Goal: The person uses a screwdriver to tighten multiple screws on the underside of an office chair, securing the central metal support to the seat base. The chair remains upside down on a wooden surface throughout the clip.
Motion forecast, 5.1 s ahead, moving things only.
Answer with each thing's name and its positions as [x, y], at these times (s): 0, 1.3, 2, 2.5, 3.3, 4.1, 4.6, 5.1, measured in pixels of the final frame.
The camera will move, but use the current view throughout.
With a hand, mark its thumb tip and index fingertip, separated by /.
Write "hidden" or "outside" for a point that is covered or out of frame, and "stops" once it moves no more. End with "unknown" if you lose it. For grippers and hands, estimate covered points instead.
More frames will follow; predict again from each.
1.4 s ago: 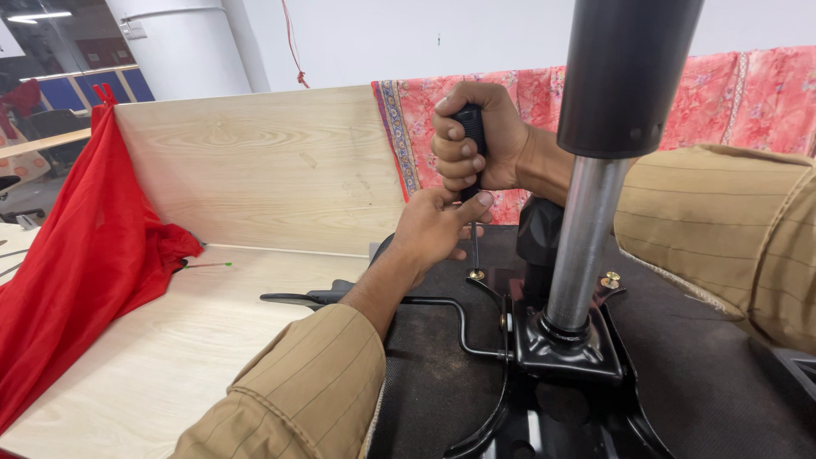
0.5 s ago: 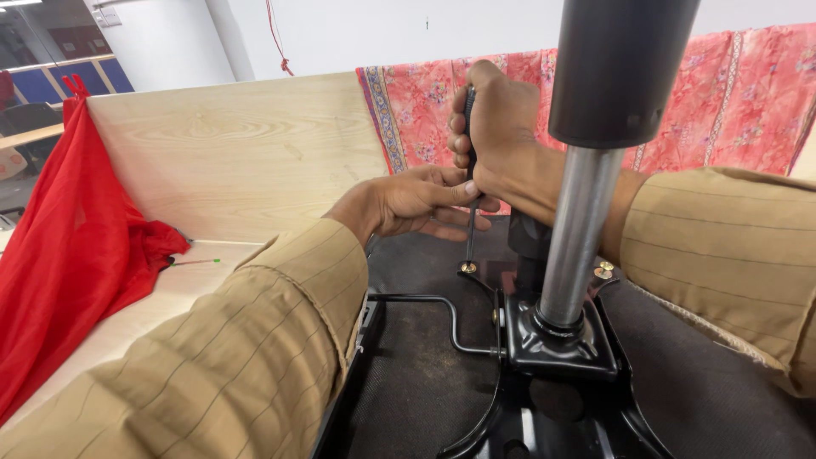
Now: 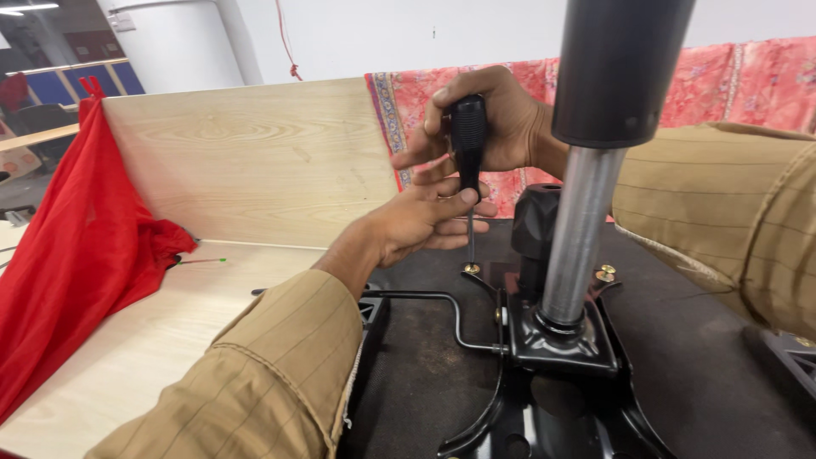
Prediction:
black-handled screwdriver: [469, 171] [489, 168] [688, 59] [745, 153] [679, 164] [678, 136] [658, 172] [674, 167]
brass screw: [472, 269] [481, 267] [490, 272] [490, 272] [490, 272] [490, 272] hidden hidden
left hand: [472, 192]/[485, 192] [496, 182]/[501, 185] [491, 154]/[495, 184] [694, 240]/[697, 222] [639, 199]/[654, 174] [706, 198]/[730, 166] [616, 87]/[564, 92] [711, 87]/[611, 73]
right hand: [434, 86]/[446, 116] [486, 71]/[478, 102] outside outside/[771, 43] [713, 56]/[699, 78] [697, 65]/[674, 77] [696, 46]/[680, 52] [704, 71]/[720, 81]

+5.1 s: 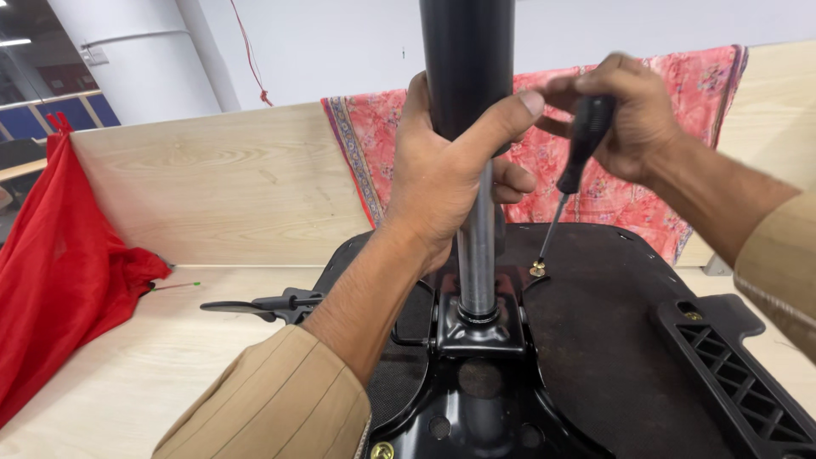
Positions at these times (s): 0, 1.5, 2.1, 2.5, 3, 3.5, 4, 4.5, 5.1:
black-handled screwdriver: [574, 166] [552, 170] [542, 176] [576, 169] [577, 172] [574, 170] [573, 174] [569, 173] [559, 173]
left hand: [532, 103]/[483, 91] [521, 105]/[493, 99] [533, 107]/[521, 132] [526, 103]/[508, 124] [527, 101]/[509, 127] stops
right hand: [584, 81]/[598, 88] [568, 63]/[546, 96] [529, 80]/[532, 116] [603, 65]/[587, 95] [620, 65]/[591, 65] [612, 93]/[581, 77] [581, 105]/[577, 83] [594, 92]/[573, 74] [559, 102]/[551, 78]

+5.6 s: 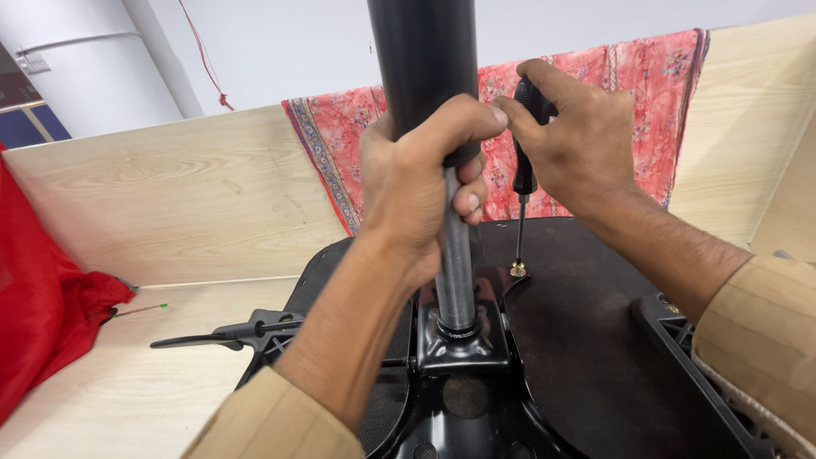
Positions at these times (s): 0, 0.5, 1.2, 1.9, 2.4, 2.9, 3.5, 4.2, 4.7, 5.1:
black-handled screwdriver: [525, 172] [527, 169] [520, 165] [523, 159] [520, 162] [517, 160] [514, 162] [533, 161] [538, 155] [543, 159]
left hand: [492, 106]/[480, 134] [536, 146]/[512, 134] [536, 142]/[514, 122] [543, 172]/[528, 161] [546, 166]/[512, 167] [532, 173]/[504, 200] [519, 179]/[499, 205] [546, 181]/[519, 196] [554, 166]/[537, 181] [553, 172]/[543, 188]
right hand: [500, 103]/[523, 79] [530, 79]/[522, 78] [494, 48]/[510, 53] [518, 35]/[506, 42] [503, 63]/[486, 96] [499, 63]/[500, 96] [502, 52]/[483, 82] [539, 59]/[522, 58] [553, 53]/[529, 71] [551, 55]/[541, 68]

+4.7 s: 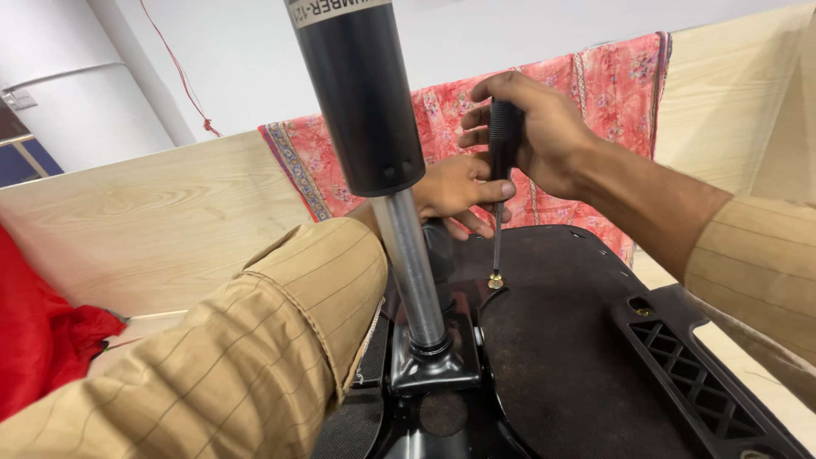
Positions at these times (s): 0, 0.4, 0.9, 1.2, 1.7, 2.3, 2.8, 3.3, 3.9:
right hand: [501, 84]/[482, 101] [497, 87]/[491, 98] [475, 100]/[493, 99] [490, 106]/[458, 93] [479, 128]/[473, 93] [485, 101]/[458, 91] [476, 106]/[467, 94] [484, 117]/[473, 98] [480, 102]/[483, 100]

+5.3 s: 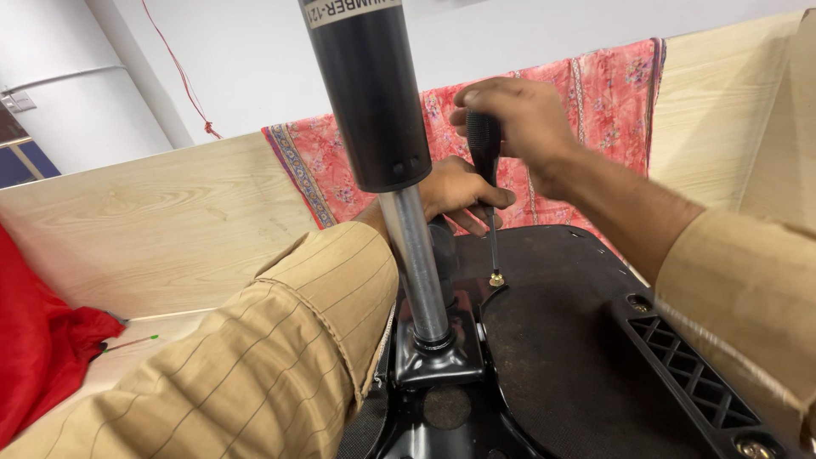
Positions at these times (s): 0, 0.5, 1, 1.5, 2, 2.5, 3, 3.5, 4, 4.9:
black-handled screwdriver: [487, 176] [485, 178] [487, 177] [493, 178] [483, 178] [483, 178] [489, 189] [479, 189] [477, 195] [486, 195]
left hand: [511, 198]/[493, 206] [511, 195]/[498, 198] [505, 193]/[491, 195] [511, 198]/[490, 205] [509, 195]/[489, 196] [511, 192]/[481, 185] [494, 212]/[467, 211] [494, 207]/[470, 207] [488, 218]/[471, 208] [483, 211]/[469, 216]
right hand: [474, 97]/[461, 101] [473, 102]/[455, 90] [459, 111]/[463, 96] [486, 93]/[458, 96] [450, 109]/[456, 104] [477, 104]/[448, 97] [464, 109]/[464, 104] [460, 116]/[437, 105] [467, 131]/[466, 142] [468, 134]/[485, 136]

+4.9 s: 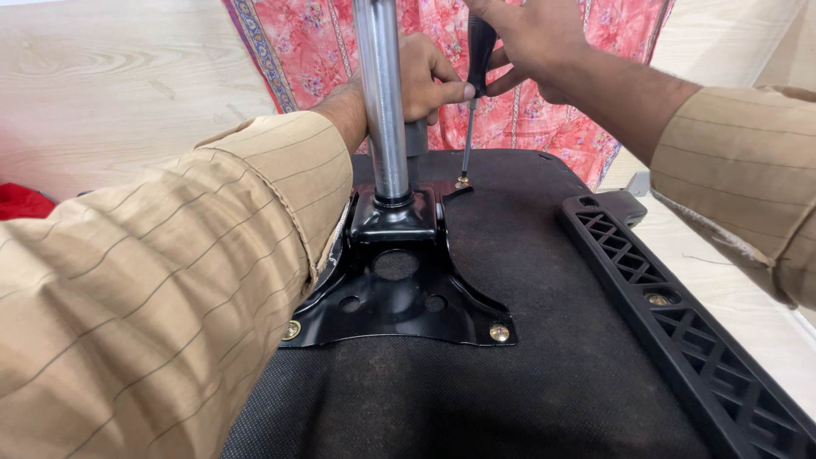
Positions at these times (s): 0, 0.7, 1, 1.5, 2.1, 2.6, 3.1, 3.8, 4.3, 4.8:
left hand: [472, 93]/[456, 102] [467, 102]/[449, 108] [468, 99]/[454, 102] [482, 96]/[460, 97] [484, 97]/[463, 97] [486, 95]/[466, 107] [487, 102]/[465, 100] [481, 96]/[451, 112] [489, 98]/[461, 102] [487, 99]/[457, 108]
right hand: outside/[486, 14] outside/[478, 5] outside [458, 8]/outside [456, 1]/outside [449, 9]/outside outside outside [444, 1]/outside outside

